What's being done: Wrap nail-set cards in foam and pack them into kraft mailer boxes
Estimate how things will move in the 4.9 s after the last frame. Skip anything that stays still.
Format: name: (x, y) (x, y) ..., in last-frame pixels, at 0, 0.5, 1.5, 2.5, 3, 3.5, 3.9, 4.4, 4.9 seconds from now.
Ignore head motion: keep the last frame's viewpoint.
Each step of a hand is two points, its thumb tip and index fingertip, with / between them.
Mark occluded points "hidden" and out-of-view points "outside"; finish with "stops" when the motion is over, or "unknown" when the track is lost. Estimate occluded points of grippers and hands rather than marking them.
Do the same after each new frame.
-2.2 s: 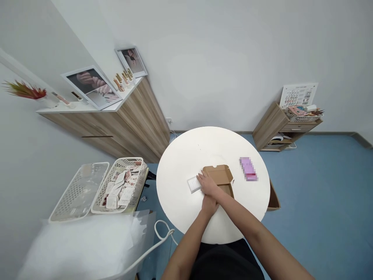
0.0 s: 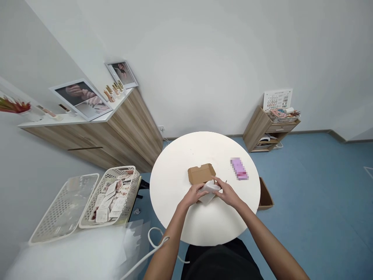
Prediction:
foam-wrapped nail set: (209, 192) (208, 185) (204, 189) (206, 190) (206, 190) (206, 190) (206, 190) hidden hidden
kraft mailer box: (202, 180) (202, 180) (203, 184) (203, 183) (203, 183) (205, 185) (206, 187) stops
left hand: (209, 191)/(210, 189) (205, 189)/(199, 181) (196, 195)/(191, 186) (191, 174)/(189, 173) (194, 174)/(193, 174) unknown
right hand: (215, 191)/(211, 181) (213, 188)/(215, 187) (208, 193)/(209, 187) (210, 168)/(211, 170) (209, 171)/(209, 172) (212, 170)/(211, 167) (219, 185)/(213, 181) (222, 197)/(215, 186) (221, 193)/(214, 183)

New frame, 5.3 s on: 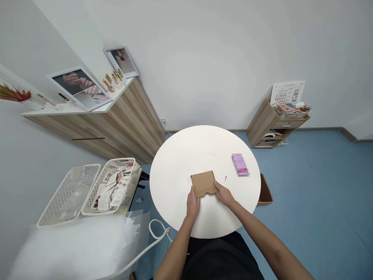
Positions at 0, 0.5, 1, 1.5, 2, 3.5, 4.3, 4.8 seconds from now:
kraft mailer box: (204, 184) (205, 183) (205, 183) (204, 182) (204, 180) (289, 218) (265, 192) (246, 191)
left hand: (199, 197)/(194, 185) (195, 194)/(195, 186) (192, 181)/(193, 183) (193, 180)/(192, 181) (192, 185)/(194, 177) (275, 221)/(276, 212) (254, 204)/(251, 197) (247, 197)/(247, 191)
right hand: (219, 193)/(213, 181) (218, 191)/(215, 179) (217, 177)/(214, 176) (214, 177)/(213, 175) (216, 183)/(213, 174) (308, 232)/(302, 216) (273, 197)/(269, 191) (252, 195)/(248, 189)

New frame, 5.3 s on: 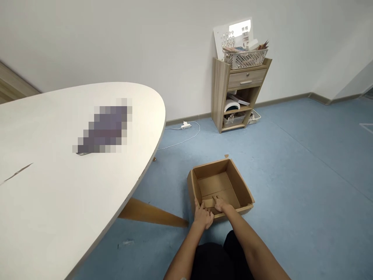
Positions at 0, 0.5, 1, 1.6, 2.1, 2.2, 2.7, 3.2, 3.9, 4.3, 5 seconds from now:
kraft mailer box: (210, 203) (208, 200) (190, 241) hidden hidden hidden hidden hidden hidden hidden hidden
right hand: (217, 206)/(212, 198) (219, 196)/(214, 188) (191, 199)/(187, 203) unknown

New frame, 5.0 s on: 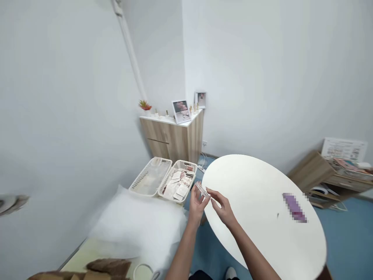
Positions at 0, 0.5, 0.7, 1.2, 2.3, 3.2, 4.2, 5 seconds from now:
clear plastic case: (202, 191) (253, 192) (262, 197) (267, 205) (257, 217) stops
nail-set card: hidden hidden hidden hidden hidden (177, 192) (236, 200) (255, 210)
left hand: (209, 196)/(199, 183) (260, 200)/(252, 185) (267, 197)/(261, 189) (274, 201)/(265, 197) (201, 203)/(199, 197) (183, 212)/(180, 197) (235, 210)/(232, 196) (247, 217)/(248, 208)
right hand: (211, 198)/(207, 190) (263, 197)/(255, 188) (273, 202)/(267, 192) (280, 207)/(272, 198) (242, 197)/(242, 193) (182, 195)/(182, 189) (233, 196)/(232, 197) (276, 216)/(273, 217)

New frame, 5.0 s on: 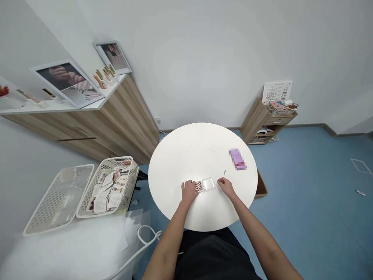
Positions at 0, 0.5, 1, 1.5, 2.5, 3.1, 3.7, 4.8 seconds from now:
clear plastic case: (205, 185) (204, 186) (202, 190) (202, 192) (202, 191) (198, 170) stops
nail-set card: (198, 187) (198, 189) (202, 191) (202, 192) (202, 191) (198, 170) stops
left hand: (196, 191)/(197, 183) (196, 198)/(196, 185) (197, 196)/(195, 186) (197, 204)/(202, 192) (202, 205)/(191, 187) (206, 207)/(192, 187) (147, 231)/(153, 227) (89, 276)/(97, 257)
right hand: (219, 182)/(217, 182) (214, 184)/(212, 182) (205, 182)/(201, 181) (208, 196)/(201, 191) (204, 196)/(200, 184) (200, 173)/(198, 166) (167, 195)/(164, 185) (108, 249)/(101, 251)

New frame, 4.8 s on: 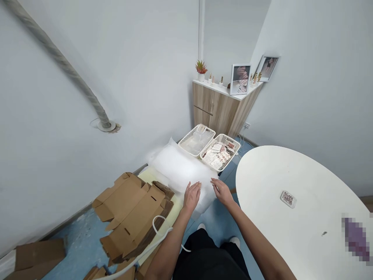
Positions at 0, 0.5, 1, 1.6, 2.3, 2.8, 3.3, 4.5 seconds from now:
clear plastic case: (288, 199) (288, 199) (288, 199) (289, 195) (322, 203) (283, 205) (283, 205) (283, 209)
nail-set card: (288, 199) (288, 199) (288, 199) (289, 195) (322, 203) (283, 205) (283, 205) (283, 209)
white foam sheet: (189, 175) (233, 179) (259, 199) (269, 201) (274, 202) (275, 203) (282, 209) (285, 205)
left hand: (199, 190)/(204, 184) (226, 194)/(233, 192) (261, 209)/(264, 208) (273, 224)/(277, 213) (286, 216)/(283, 203) (268, 214)/(272, 207) (271, 209)/(273, 212) (275, 213)/(284, 208)
right hand: (215, 186)/(209, 183) (262, 196)/(257, 190) (293, 218)/(292, 206) (290, 204)/(293, 192) (318, 208)/(327, 201) (283, 212)/(284, 199) (290, 230)/(288, 223) (290, 220)/(285, 211)

